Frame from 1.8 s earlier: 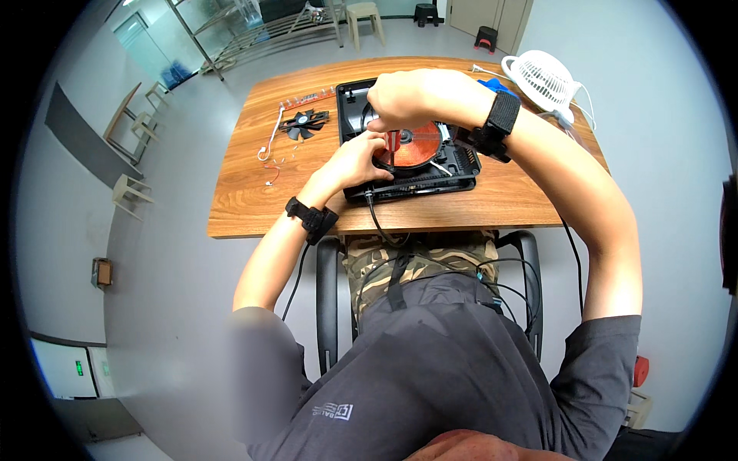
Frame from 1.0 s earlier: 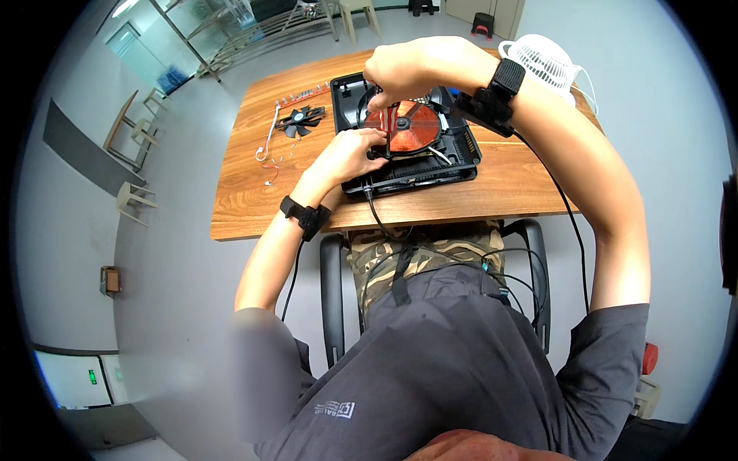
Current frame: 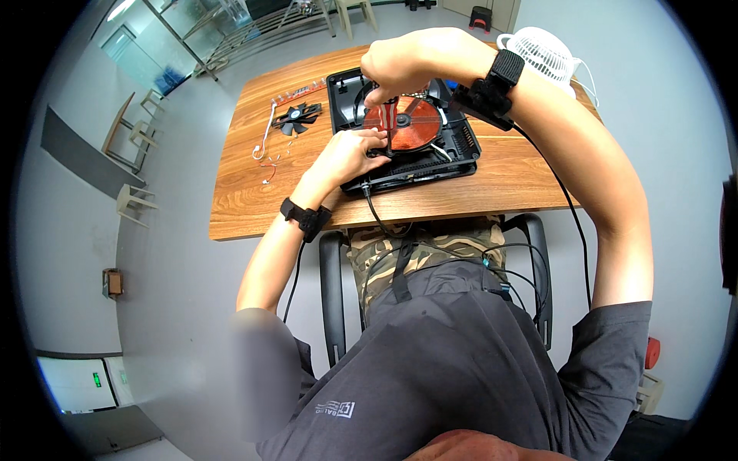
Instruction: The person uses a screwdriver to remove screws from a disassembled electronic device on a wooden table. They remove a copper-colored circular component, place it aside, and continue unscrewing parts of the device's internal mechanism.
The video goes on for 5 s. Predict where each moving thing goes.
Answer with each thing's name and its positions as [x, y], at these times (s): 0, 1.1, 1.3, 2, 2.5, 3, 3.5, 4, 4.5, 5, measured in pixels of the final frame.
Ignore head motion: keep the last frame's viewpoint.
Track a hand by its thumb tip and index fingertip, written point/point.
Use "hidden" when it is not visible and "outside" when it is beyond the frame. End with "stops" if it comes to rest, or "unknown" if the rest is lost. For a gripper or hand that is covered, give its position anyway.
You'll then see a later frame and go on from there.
red and black screwdriver: [389, 112] [388, 111] [387, 110] [388, 112] [388, 112] [390, 111] [390, 109] [391, 110] [398, 98] [391, 103]
left hand: [384, 161]/[383, 143] [376, 154]/[382, 138] [375, 154]/[376, 140] [373, 158]/[373, 147] [371, 158]/[372, 150] stops
right hand: [368, 106]/[397, 87] [359, 105]/[398, 88] [359, 102]/[402, 88] [362, 102]/[403, 89] [367, 100]/[408, 86] [368, 102]/[408, 86] [368, 98]/[408, 79] [373, 94]/[409, 79] [388, 88]/[425, 77] [385, 93]/[421, 83]

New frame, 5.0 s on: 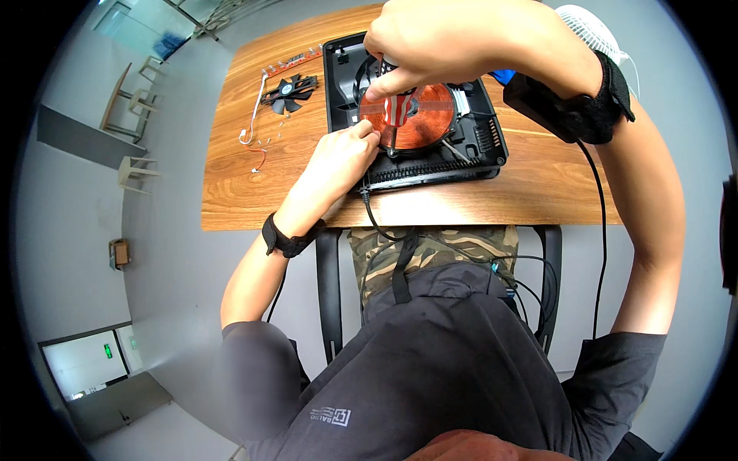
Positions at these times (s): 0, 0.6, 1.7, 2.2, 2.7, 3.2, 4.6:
red and black screwdriver: [395, 104] [393, 109] [382, 115] [378, 121] [395, 113] [392, 118] [390, 119]
right hand: [387, 92]/[441, 74] [381, 99]/[434, 78] [344, 103]/[368, 76] [369, 109]/[364, 87] [384, 97]/[375, 67] [361, 99]/[386, 81] [374, 109]/[382, 80]

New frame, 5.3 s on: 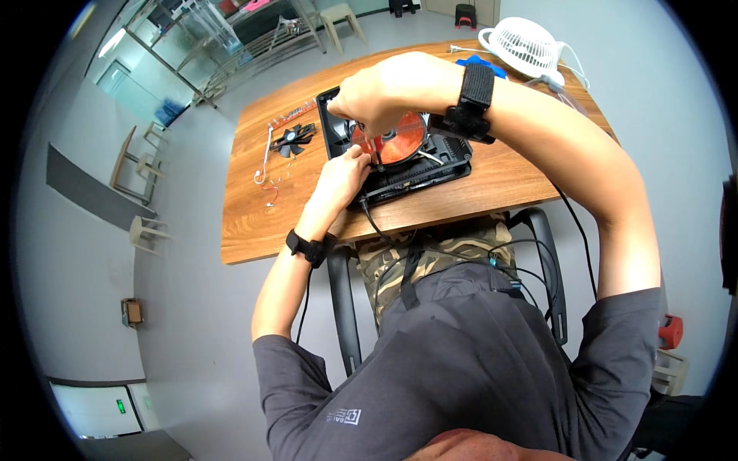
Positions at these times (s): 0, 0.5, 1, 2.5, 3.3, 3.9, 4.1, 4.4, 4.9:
left hand: [369, 169]/[367, 163] [371, 169]/[369, 162] [370, 169]/[369, 163] [368, 135]/[358, 120] [372, 139]/[371, 120] [365, 150]/[362, 133] [366, 148]/[363, 133] [369, 149]/[365, 136] [379, 132]/[374, 121]
right hand: [367, 135]/[361, 117] [365, 128]/[372, 110] [349, 132]/[363, 124] [374, 140]/[387, 125] [395, 128]/[389, 117] [398, 126]/[383, 117] [399, 125]/[384, 118] [394, 124]/[382, 115] [385, 133]/[379, 122]

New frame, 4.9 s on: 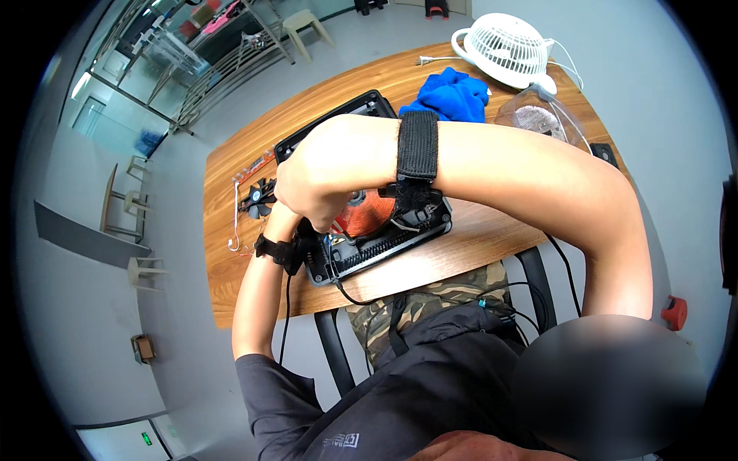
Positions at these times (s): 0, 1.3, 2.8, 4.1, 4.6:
red and black screwdriver: [338, 224] [348, 178] [331, 220] stops
left hand: [344, 185]/[338, 171] [361, 175]/[358, 159] [359, 175]/[357, 162] [363, 176]/[361, 163] [256, 216]/[254, 208]
right hand: [341, 224]/[334, 203] [341, 182]/[372, 147] [320, 214]/[315, 190] [326, 221]/[334, 190] [335, 218]/[343, 185]

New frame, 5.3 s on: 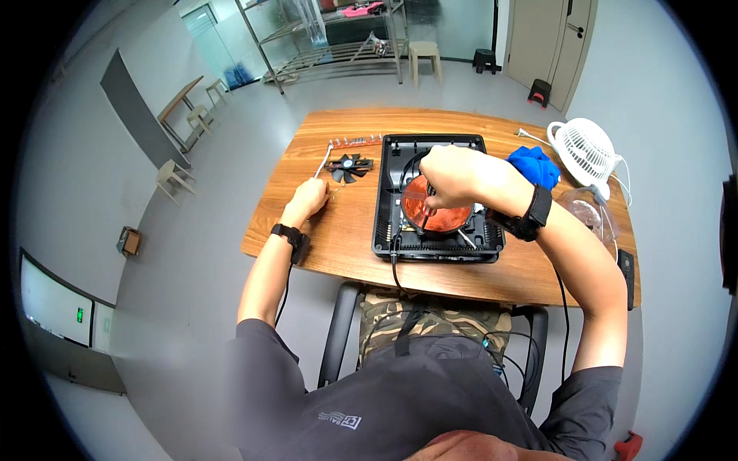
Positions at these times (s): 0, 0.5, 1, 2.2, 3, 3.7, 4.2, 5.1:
red and black screwdriver: [430, 202] [429, 202] [436, 165] [455, 174] [461, 177] stops
left hand: [326, 194]/[322, 194] [328, 192]/[328, 189] [401, 199]/[395, 195] [425, 209]/[421, 201] [432, 211]/[425, 204] [436, 210]/[426, 201] [440, 208]/[429, 198] [441, 208]/[432, 198]
right hand: [434, 204]/[446, 186] [439, 204]/[445, 185] [439, 172]/[448, 143] [459, 181]/[467, 155] [461, 186]/[473, 158] [465, 184]/[478, 157] stops

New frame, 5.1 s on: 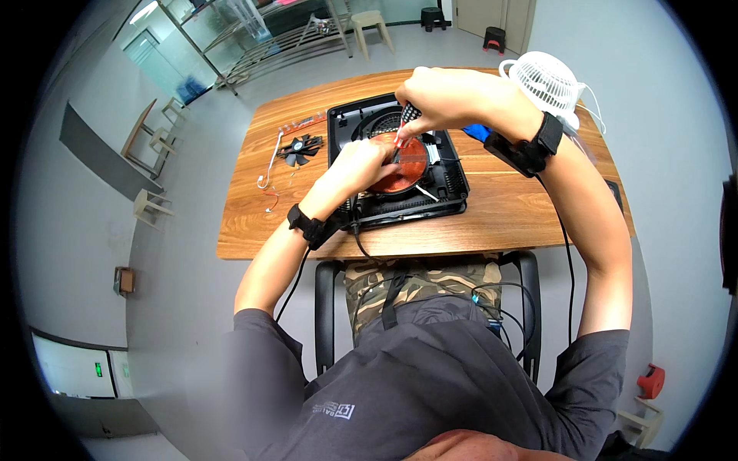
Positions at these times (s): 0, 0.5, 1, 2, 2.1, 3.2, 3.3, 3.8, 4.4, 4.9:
red and black screwdriver: [404, 129] [432, 94] [434, 96] [422, 104] [420, 104] [417, 104] [421, 102] stops
left hand: [395, 168]/[384, 160] [409, 155]/[404, 124] [407, 178]/[409, 136] [406, 180]/[410, 137] [406, 179]/[411, 137] [408, 178]/[411, 136] stops
right hand: [406, 136]/[416, 106] [431, 99]/[438, 75] [433, 100]/[438, 79] [418, 101]/[430, 91] [411, 100]/[424, 91] [408, 94]/[426, 89] [409, 89]/[429, 89] [411, 94]/[423, 88] [417, 95]/[425, 86] [419, 103]/[423, 86]

